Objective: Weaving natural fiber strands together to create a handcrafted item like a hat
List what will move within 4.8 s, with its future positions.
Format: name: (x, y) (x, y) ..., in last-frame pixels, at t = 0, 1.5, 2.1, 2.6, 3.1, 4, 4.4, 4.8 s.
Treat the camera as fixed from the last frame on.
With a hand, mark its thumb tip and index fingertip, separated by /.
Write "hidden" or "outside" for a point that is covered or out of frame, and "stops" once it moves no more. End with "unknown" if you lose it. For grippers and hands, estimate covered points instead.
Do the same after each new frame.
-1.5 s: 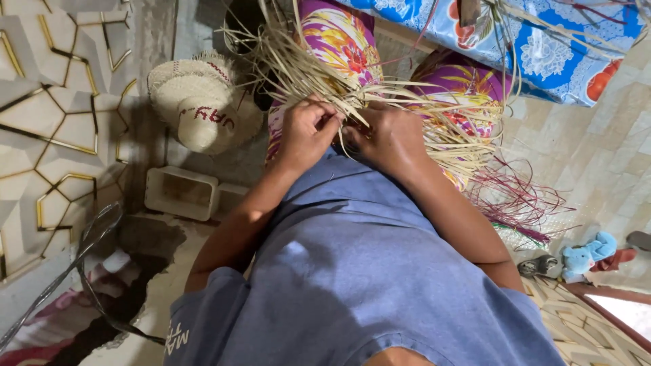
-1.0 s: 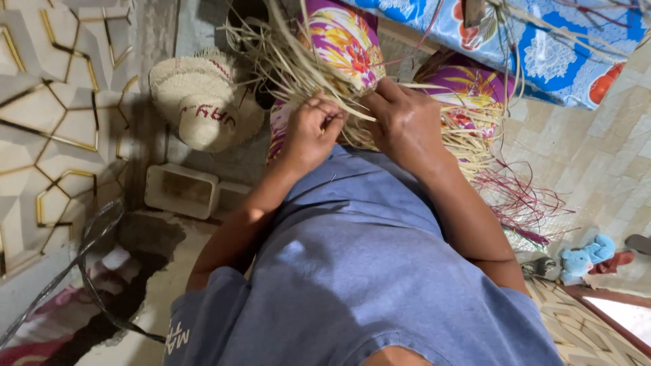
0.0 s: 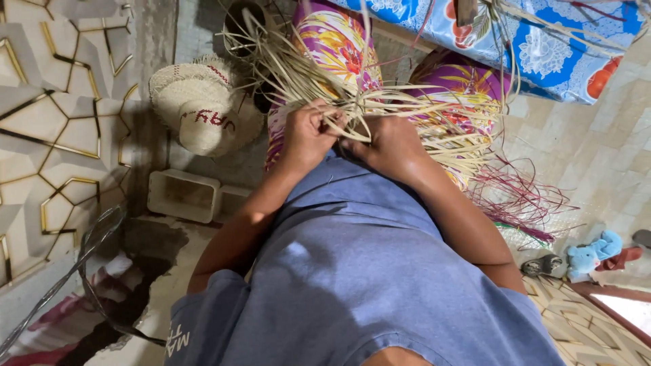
partly woven straw piece with long loose strands: (351, 112) (352, 117) (361, 111) (355, 103) (337, 87) (342, 93) (333, 99) (335, 94)
left hand: (346, 122)/(344, 123) (344, 114)/(329, 127) (347, 112)/(335, 126) (342, 107)/(335, 111) (330, 88)/(313, 73) (334, 88)/(326, 80) outside (329, 91)/(306, 107)
right hand: (347, 146)/(364, 148) (362, 124)/(374, 113) (364, 116)/(368, 109) (457, 95)/(458, 78) (644, 110)/outside (340, 124)/(356, 103) (346, 131)/(352, 131) (337, 126)/(352, 130)

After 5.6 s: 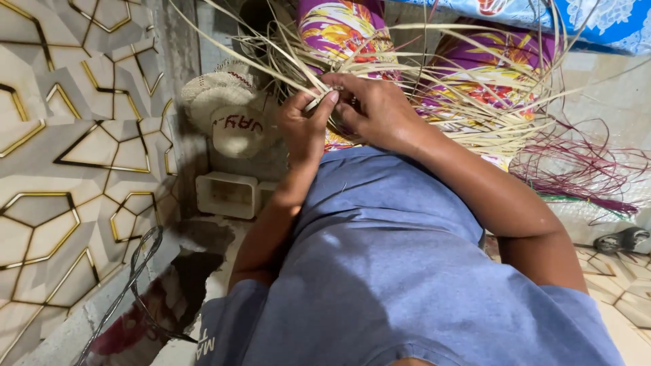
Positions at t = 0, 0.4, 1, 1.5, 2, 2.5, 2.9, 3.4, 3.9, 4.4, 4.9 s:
partly woven straw piece with long loose strands: (334, 97) (334, 93) (336, 92) (341, 95) (347, 95) (344, 94) (332, 92) (336, 99) (325, 111) stops
left hand: (339, 95)/(328, 92) (335, 94)/(323, 92) (336, 98)/(324, 99) (347, 92)/(338, 104) (346, 106)/(334, 112) (338, 98)/(332, 110) (288, 97)/(296, 101) (319, 99)/(314, 92) (306, 109)/(302, 114) (306, 125)/(308, 122) (308, 123)/(305, 122)
right hand: (342, 111)/(324, 81) (347, 104)/(333, 84) (349, 95)/(353, 90) (343, 94)/(361, 96) (246, 195)/(247, 186) (270, 241)/(280, 232) (340, 106)/(356, 120) (342, 112)/(364, 118) (331, 115)/(333, 129) (320, 132)/(336, 151) (320, 122)/(323, 130)

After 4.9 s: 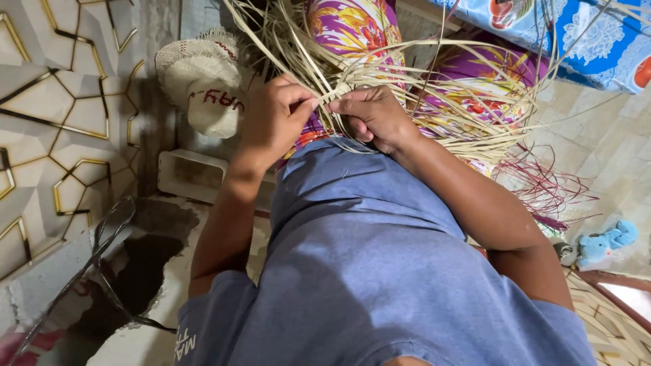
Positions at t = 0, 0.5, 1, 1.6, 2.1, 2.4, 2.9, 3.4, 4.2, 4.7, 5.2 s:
partly woven straw piece with long loose strands: (338, 96) (335, 98) (346, 98) (353, 98) (356, 94) (356, 95) (356, 98) (354, 97) (349, 96) (355, 93) (361, 95)
left hand: (318, 104)/(315, 103) (327, 102)/(322, 107) (331, 107)/(334, 105) (341, 104)/(338, 106) (342, 102)/(342, 104) (342, 102)/(342, 104) (344, 104)/(346, 104) (346, 107)/(343, 105) (338, 100)/(339, 103) (345, 97)/(341, 103) (348, 98)/(343, 101)
right hand: (331, 105)/(333, 114) (321, 98)/(321, 75) (347, 141)/(347, 137) (350, 125)/(363, 127) (352, 119)/(356, 128) (355, 119)/(364, 127) (356, 118)/(359, 134) (351, 125)/(355, 131) (329, 80)/(342, 79) (339, 93)/(360, 84) (349, 129)/(354, 139)

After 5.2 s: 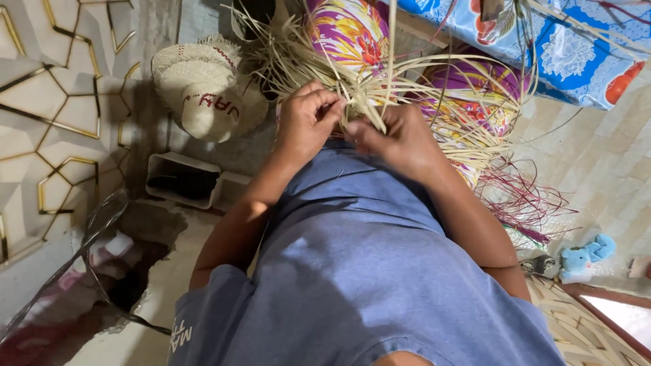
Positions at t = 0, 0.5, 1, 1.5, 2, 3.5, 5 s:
left hand: (343, 103)/(339, 105) (344, 105)/(337, 107) (343, 107)/(340, 111) (340, 105)/(328, 118) (350, 109)/(341, 118) (343, 98)/(340, 105) (348, 97)/(329, 115)
right hand: (344, 131)/(349, 141) (345, 124)/(350, 125) (344, 93)/(351, 104) (330, 82)/(350, 77) (353, 140)/(368, 135) (361, 94)/(358, 87) (356, 123)/(364, 125)

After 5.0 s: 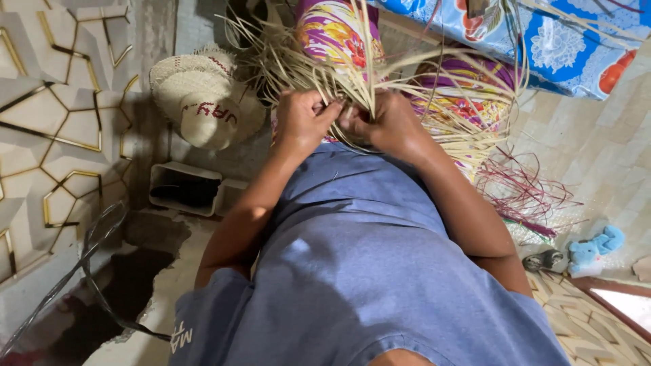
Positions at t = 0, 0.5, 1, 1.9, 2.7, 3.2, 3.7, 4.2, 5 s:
partly woven straw piece with long loose strands: (348, 102) (344, 95) (339, 106) (344, 106) (347, 98) (359, 92) (360, 94) (345, 86) (338, 97)
left hand: (339, 100)/(320, 118) (339, 98)/(332, 105) (344, 81)/(337, 85) (343, 105)/(324, 117) (346, 99)/(338, 97) (354, 87)/(323, 107) (361, 93)/(353, 100) (307, 101)/(304, 100) (323, 95)/(322, 95)
right hand: (346, 125)/(355, 126) (494, 88)/(475, 92) (343, 149)/(346, 147) (343, 133)/(342, 96) (350, 110)/(354, 102) (238, 266)/(243, 271) (191, 331)/(165, 335) (360, 83)/(366, 100) (342, 106)/(340, 117)

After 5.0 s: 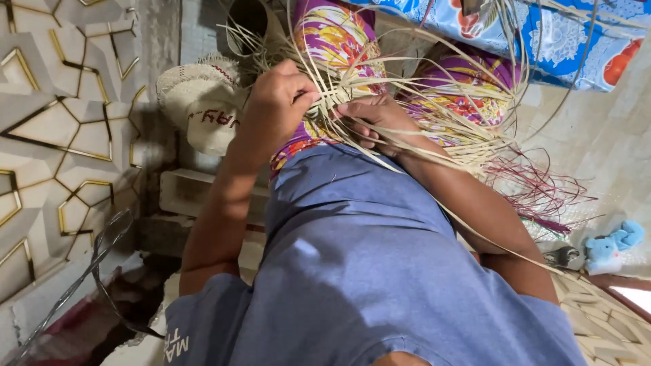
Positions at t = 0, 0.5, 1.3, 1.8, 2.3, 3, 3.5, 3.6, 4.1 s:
partly woven straw piece with long loose strands: (334, 100) (325, 112) (325, 112) (324, 110) (317, 115) (334, 114) (334, 113) (333, 109) (331, 104)
left hand: (319, 99)/(318, 98) (315, 117)/(316, 112) (315, 119)/(314, 116) (315, 116)/(317, 115) (312, 123)/(312, 121) (330, 112)/(329, 111) (329, 114)/(328, 113) (328, 117)/(328, 116) (323, 112)/(324, 116)
right hand: (338, 108)/(337, 119) (329, 115)/(329, 127) (328, 122)/(324, 122) (333, 100)/(335, 110) (310, 121)/(313, 121) (331, 152)/(338, 150) (339, 122)/(341, 124) (338, 111)/(339, 116) (325, 100)/(339, 93)

